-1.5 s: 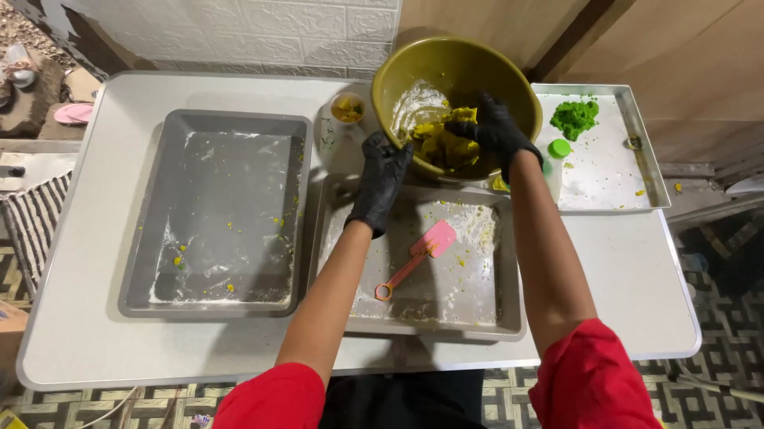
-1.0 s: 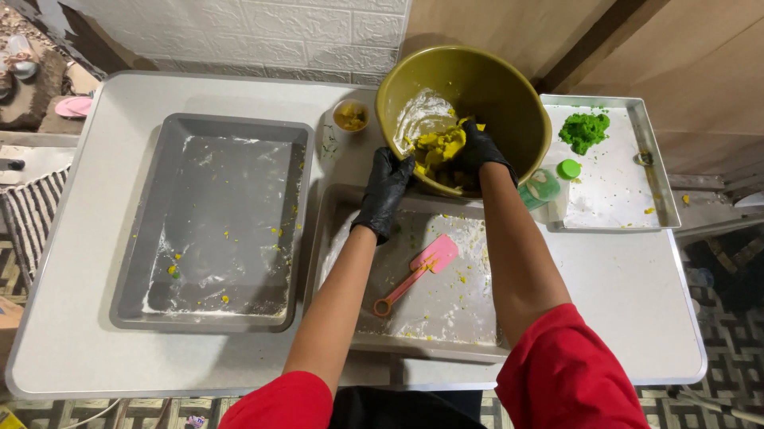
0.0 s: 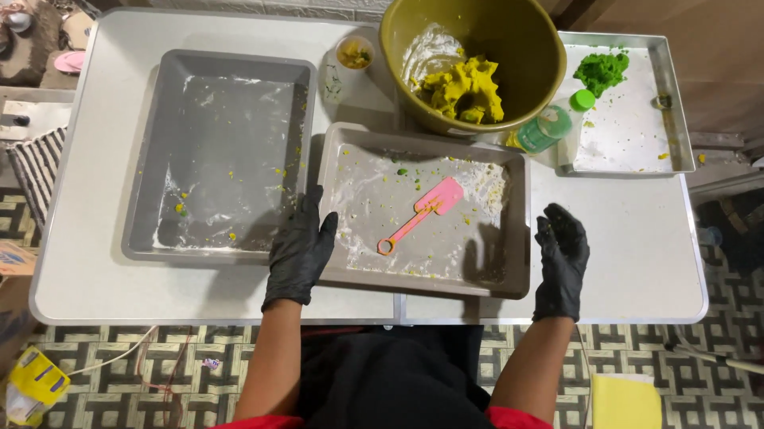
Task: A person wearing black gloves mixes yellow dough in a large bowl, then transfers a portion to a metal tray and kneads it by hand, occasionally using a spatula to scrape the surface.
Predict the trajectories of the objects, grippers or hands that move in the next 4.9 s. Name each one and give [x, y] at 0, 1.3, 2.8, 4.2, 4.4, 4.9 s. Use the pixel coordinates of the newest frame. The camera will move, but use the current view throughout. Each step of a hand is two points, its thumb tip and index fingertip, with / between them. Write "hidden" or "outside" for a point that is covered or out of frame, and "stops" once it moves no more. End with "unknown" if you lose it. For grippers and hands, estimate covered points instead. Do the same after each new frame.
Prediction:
large olive-green bowl: [473, 60] [476, 54] [435, 187] [441, 187] stops
yellow dough: [463, 89] [463, 89] [463, 89] [413, 227] [415, 228] [424, 213]
light grey-beige tray: [420, 211] [188, 166] [191, 141] stops
left hand: [335, 217]/[318, 186] [90, 236]/[73, 230] [140, 217]/[88, 193] [375, 202]/[355, 182] [379, 191]/[340, 176] [370, 193]/[334, 172]
right hand: [541, 225]/[556, 208] [459, 143]/[472, 113] [428, 281]/[427, 270] [420, 226]/[417, 187] [428, 219]/[415, 198] [439, 221]/[419, 163]

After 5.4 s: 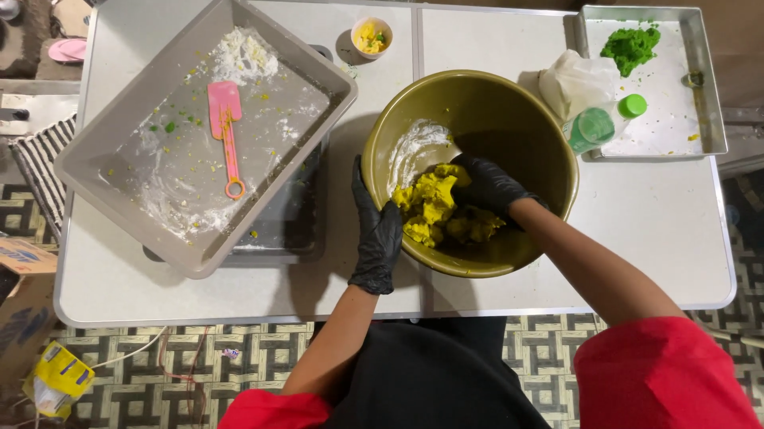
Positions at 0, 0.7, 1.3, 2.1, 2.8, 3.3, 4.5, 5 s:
large olive-green bowl: [469, 173] [472, 169] [472, 170] [473, 168] [470, 170] [490, 179] [477, 170] [467, 171]
yellow dough: [439, 206] [444, 189] [451, 205] [442, 206] [431, 207] [452, 200] [443, 200] [451, 211]
left hand: [399, 194]/[357, 156] [400, 192]/[361, 154] [393, 185]/[354, 150] [398, 194]/[358, 153] [399, 190]/[357, 157] [522, 241]/[510, 201] [424, 215]/[376, 191] [397, 205]/[355, 184]
right hand: [452, 193]/[450, 162] [469, 131]/[456, 115] [410, 238]/[393, 207] [438, 252]/[411, 184] [408, 197]/[397, 165] [426, 153]/[429, 116] [457, 130]/[475, 128] [395, 217]/[395, 200]

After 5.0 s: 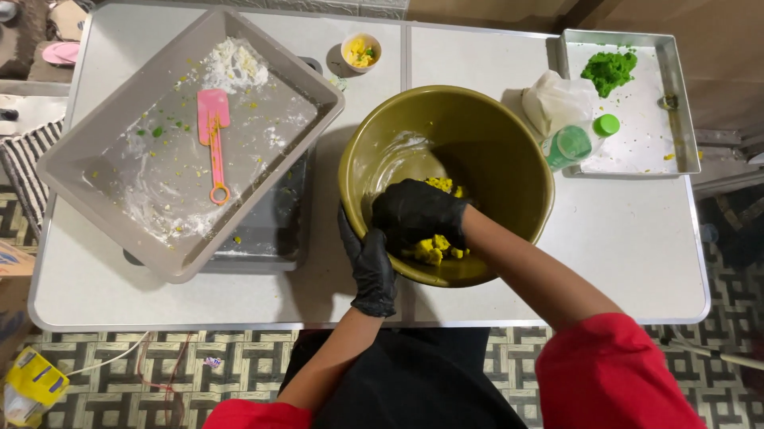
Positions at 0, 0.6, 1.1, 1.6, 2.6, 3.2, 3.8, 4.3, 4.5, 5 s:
yellow dough: [433, 224] [424, 210] [420, 218] [436, 206] [423, 210] [433, 211] [426, 215] [440, 246] [441, 235] [431, 232]
left hand: [378, 218]/[338, 196] [390, 202]/[362, 177] [396, 212]/[353, 184] [402, 203]/[354, 176] [393, 210]/[346, 186] [393, 210]/[348, 184] [397, 212]/[354, 186] [390, 208]/[350, 189] [389, 232]/[360, 200] [393, 226]/[357, 198]
right hand: [378, 229]/[379, 212] [411, 251]/[402, 221] [397, 201]/[385, 183] [405, 170]/[423, 133] [379, 220]/[371, 177] [444, 231]/[432, 200] [381, 165]/[400, 159] [389, 235]/[387, 215] [423, 259]/[418, 244] [442, 247]/[443, 227]

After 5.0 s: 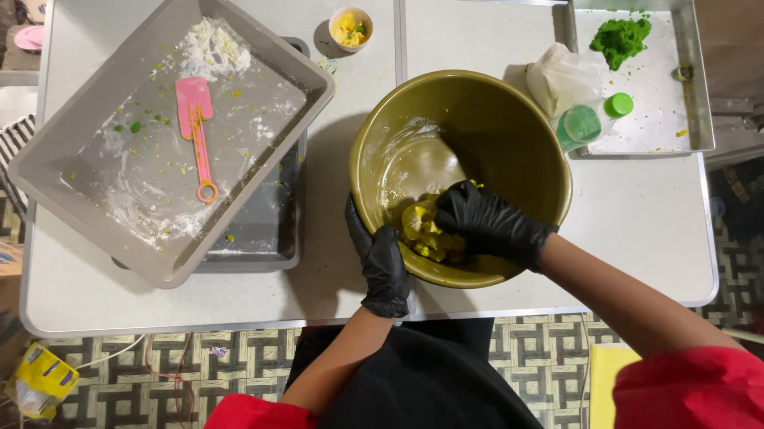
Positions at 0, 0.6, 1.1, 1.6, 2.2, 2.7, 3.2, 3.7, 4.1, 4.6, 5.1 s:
yellow dough: [432, 226] [421, 216] [421, 212] [427, 192] [454, 210] [439, 208] [439, 206] [442, 204] [414, 188] [410, 177] [404, 173]
left hand: [391, 224]/[353, 195] [391, 214]/[345, 190] [390, 199]/[343, 178] [393, 209]/[343, 184] [384, 213]/[356, 186] [401, 216]/[358, 189] [396, 211]/[346, 190] [395, 215]/[359, 191] [398, 210]/[350, 192] [393, 204]/[347, 182] [388, 212]/[346, 186]
right hand: [443, 242]/[444, 221] [401, 183]/[400, 169] [418, 260]/[386, 200] [385, 162]/[396, 130] [512, 210]/[484, 173] [443, 239]/[422, 193] [421, 195]/[415, 159] [467, 173]/[461, 146] [442, 178]/[444, 139] [384, 201]/[370, 161] [388, 166]/[390, 138]

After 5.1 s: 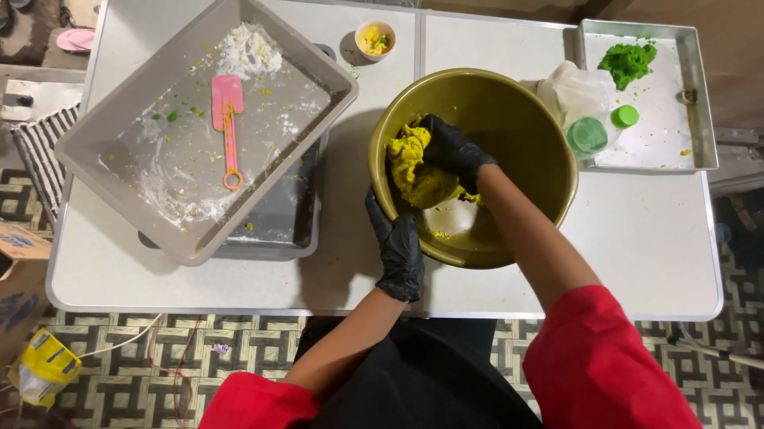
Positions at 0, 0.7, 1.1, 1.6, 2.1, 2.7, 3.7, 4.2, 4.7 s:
yellow dough: [421, 168] [423, 177] [437, 207] [458, 211] [419, 201] [435, 186] [444, 197] [435, 202] [446, 193]
left hand: [407, 199]/[367, 174] [408, 204]/[367, 182] [402, 216]/[371, 184] [412, 199]/[365, 176] [410, 209]/[370, 184] [411, 209]/[371, 185] [418, 193]/[373, 168] stops
right hand: [407, 160]/[409, 134] [412, 138]/[405, 129] [428, 205]/[425, 192] [467, 247]/[441, 185] [402, 180]/[394, 166] [459, 165]/[449, 134] [478, 245]/[464, 206] [434, 205]/[419, 176] [446, 189]/[431, 141]

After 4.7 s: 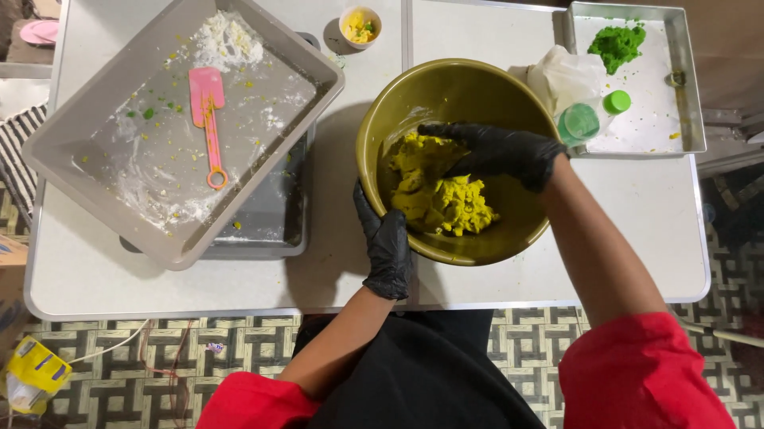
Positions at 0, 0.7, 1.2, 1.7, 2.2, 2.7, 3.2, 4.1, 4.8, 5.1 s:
yellow dough: [438, 187] [433, 211] [445, 200] [424, 201] [433, 184] [422, 177] [420, 172] [436, 164] [429, 162] [424, 156]
left hand: [406, 188]/[372, 173] [399, 190]/[348, 171] [398, 183]/[353, 156] [403, 182]/[354, 156] [397, 185]/[355, 164] [403, 194]/[356, 176] [399, 196]/[354, 172] [397, 195]/[354, 169] [402, 204]/[359, 175] [393, 212]/[352, 184]
right hand: [439, 184]/[421, 134] [388, 200]/[386, 179] [464, 238]/[445, 182] [414, 197]/[397, 165] [421, 189]/[403, 123] [440, 185]/[454, 161] [419, 200]/[408, 157] [415, 131]/[425, 96] [445, 211]/[427, 136] [423, 195]/[405, 157]

